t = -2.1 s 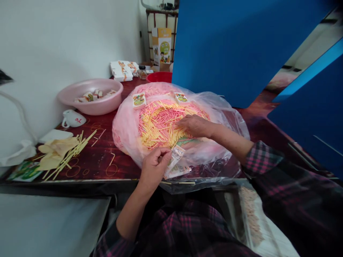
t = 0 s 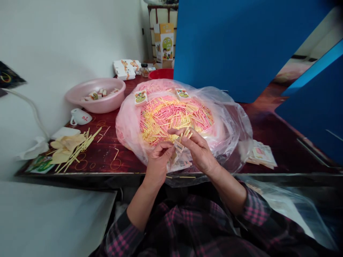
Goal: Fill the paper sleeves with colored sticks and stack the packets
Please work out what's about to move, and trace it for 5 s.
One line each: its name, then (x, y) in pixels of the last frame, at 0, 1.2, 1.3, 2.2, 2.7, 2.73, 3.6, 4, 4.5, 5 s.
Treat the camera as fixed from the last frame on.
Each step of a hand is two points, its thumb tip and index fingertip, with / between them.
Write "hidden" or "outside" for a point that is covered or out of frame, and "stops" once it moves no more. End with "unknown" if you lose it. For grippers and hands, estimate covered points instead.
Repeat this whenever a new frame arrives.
printed paper sleeve: (177, 150) (190, 148) (195, 151) (263, 152) stops
printed paper sleeve: hidden hidden hidden (181, 162) (188, 164) (190, 164) (181, 164) (178, 154) (175, 151) (174, 150)
bunch of colored sticks: (184, 135) (191, 154) (194, 155) hidden hidden hidden hidden hidden hidden hidden
left hand: (176, 147)/(173, 148) (185, 152)/(187, 156) (190, 155)/(190, 155) (175, 158)/(177, 159) (187, 167)/(190, 168) (187, 167)/(190, 166) (181, 157)/(181, 154) (177, 154)/(175, 151) (168, 151)/(172, 150) (167, 148)/(169, 149)
right hand: (181, 138)/(175, 135) (193, 149)/(189, 145) (202, 150)/(197, 153) (271, 144)/(271, 138) (195, 164)/(194, 168) (194, 163)/(193, 167) (183, 152)/(182, 156) (176, 150)/(176, 146) (183, 128)/(173, 130) (177, 126)/(175, 128)

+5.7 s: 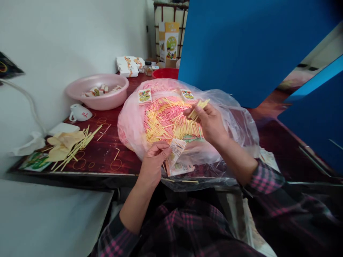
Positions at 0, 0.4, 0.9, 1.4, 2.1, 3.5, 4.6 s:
printed paper sleeve: (176, 150) (180, 146) (181, 147) (180, 143) (182, 138) (261, 153) (268, 158)
bunch of colored sticks: (198, 109) (204, 128) (196, 134) (182, 138) hidden hidden hidden
left hand: (173, 149)/(168, 148) (177, 147)/(172, 147) (178, 144)/(174, 144) (178, 140)/(174, 142) (178, 133)/(178, 134) (179, 166)/(181, 166) (195, 168)/(189, 150)
right hand: (194, 106)/(192, 110) (202, 126)/(198, 126) (193, 136)/(187, 134) (188, 127)/(180, 120) (188, 122)/(179, 114) (263, 148)/(264, 142) (203, 165)/(200, 168)

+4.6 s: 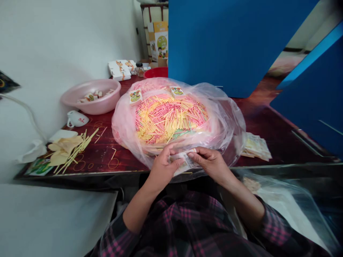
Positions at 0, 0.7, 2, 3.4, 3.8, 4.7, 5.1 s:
printed paper sleeve: (183, 161) (172, 148) (165, 141) (166, 140) (174, 144) (251, 141) (251, 143)
bunch of colored sticks: hidden hidden (173, 112) (166, 142) (173, 149) hidden hidden
left hand: (183, 159)/(178, 144) (165, 149)/(167, 151) (158, 143)/(158, 142) (161, 139)/(163, 140) (179, 145)/(175, 139) (173, 157)/(173, 158) (172, 156)/(175, 157)
right hand: (188, 155)/(188, 159) (172, 129)/(170, 132) (170, 115)/(175, 121) (168, 132)/(170, 130) (182, 134)/(183, 125) (253, 135)/(250, 133) (260, 134)/(261, 123)

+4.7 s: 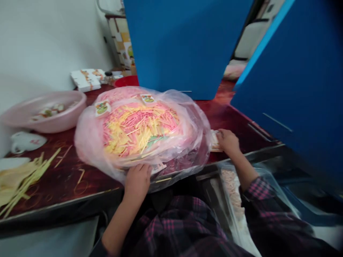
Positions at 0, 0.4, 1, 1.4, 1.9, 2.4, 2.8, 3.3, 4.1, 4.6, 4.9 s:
printed paper sleeve: (158, 168) (158, 168) (159, 166) (156, 175) (154, 169) (147, 162) (145, 160) (143, 158) (146, 154) stops
bunch of colored sticks: hidden hidden hidden hidden hidden hidden hidden (132, 129) (137, 138) (145, 137) (145, 138)
left hand: (149, 168)/(150, 169) (148, 167)/(152, 168) (148, 172)/(149, 163) (142, 169)/(137, 151) (140, 169)/(142, 167) (125, 165)/(129, 170) (125, 163)/(127, 166) (123, 161)/(125, 161) (131, 157)/(133, 155) (131, 157)/(135, 158) (130, 157)/(136, 157)
right hand: (217, 134)/(215, 132) (219, 132)/(219, 123) (150, 165)/(158, 173) (146, 168)/(145, 167) (138, 166)/(152, 172) (136, 140)/(129, 145) (138, 141)/(129, 146) (131, 131)/(130, 134) (134, 136)/(133, 139) (144, 134)/(143, 137) (143, 137)/(140, 139)

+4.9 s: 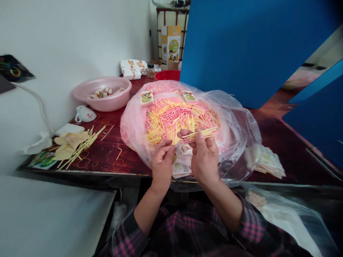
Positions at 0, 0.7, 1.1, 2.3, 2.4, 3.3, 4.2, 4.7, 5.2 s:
printed paper sleeve: (180, 150) (180, 149) (182, 150) (180, 144) (181, 144) (180, 145) (219, 161) (260, 153) (271, 158)
bunch of colored sticks: (199, 134) (197, 138) (197, 142) (191, 133) (189, 135) (179, 151) (223, 166) hidden hidden
left hand: (173, 147)/(176, 149) (173, 146)/(175, 148) (176, 148)/(177, 150) (175, 141)/(176, 144) (174, 142)/(176, 144) (175, 142)/(175, 144) (204, 163)/(198, 147) (184, 166)/(186, 168) (180, 162)/(183, 166)
right hand: (198, 132)/(193, 133) (196, 139)/(187, 134) (193, 142)/(186, 136) (187, 132)/(180, 135) unknown

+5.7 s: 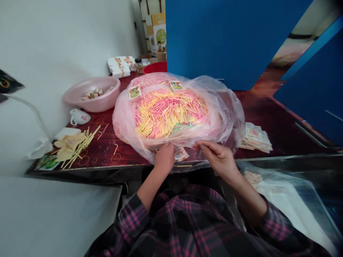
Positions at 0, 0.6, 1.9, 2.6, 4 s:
printed paper sleeve: (180, 153) (178, 151) (160, 144) (159, 131) (161, 136)
bunch of colored sticks: hidden hidden hidden (165, 108) (179, 120)
left hand: (171, 150)/(175, 153) (179, 150)/(177, 140) (158, 143)/(161, 146) (157, 135)/(159, 136) (160, 132)/(161, 134)
right hand: (201, 147)/(195, 143) (183, 144)/(181, 146) unknown

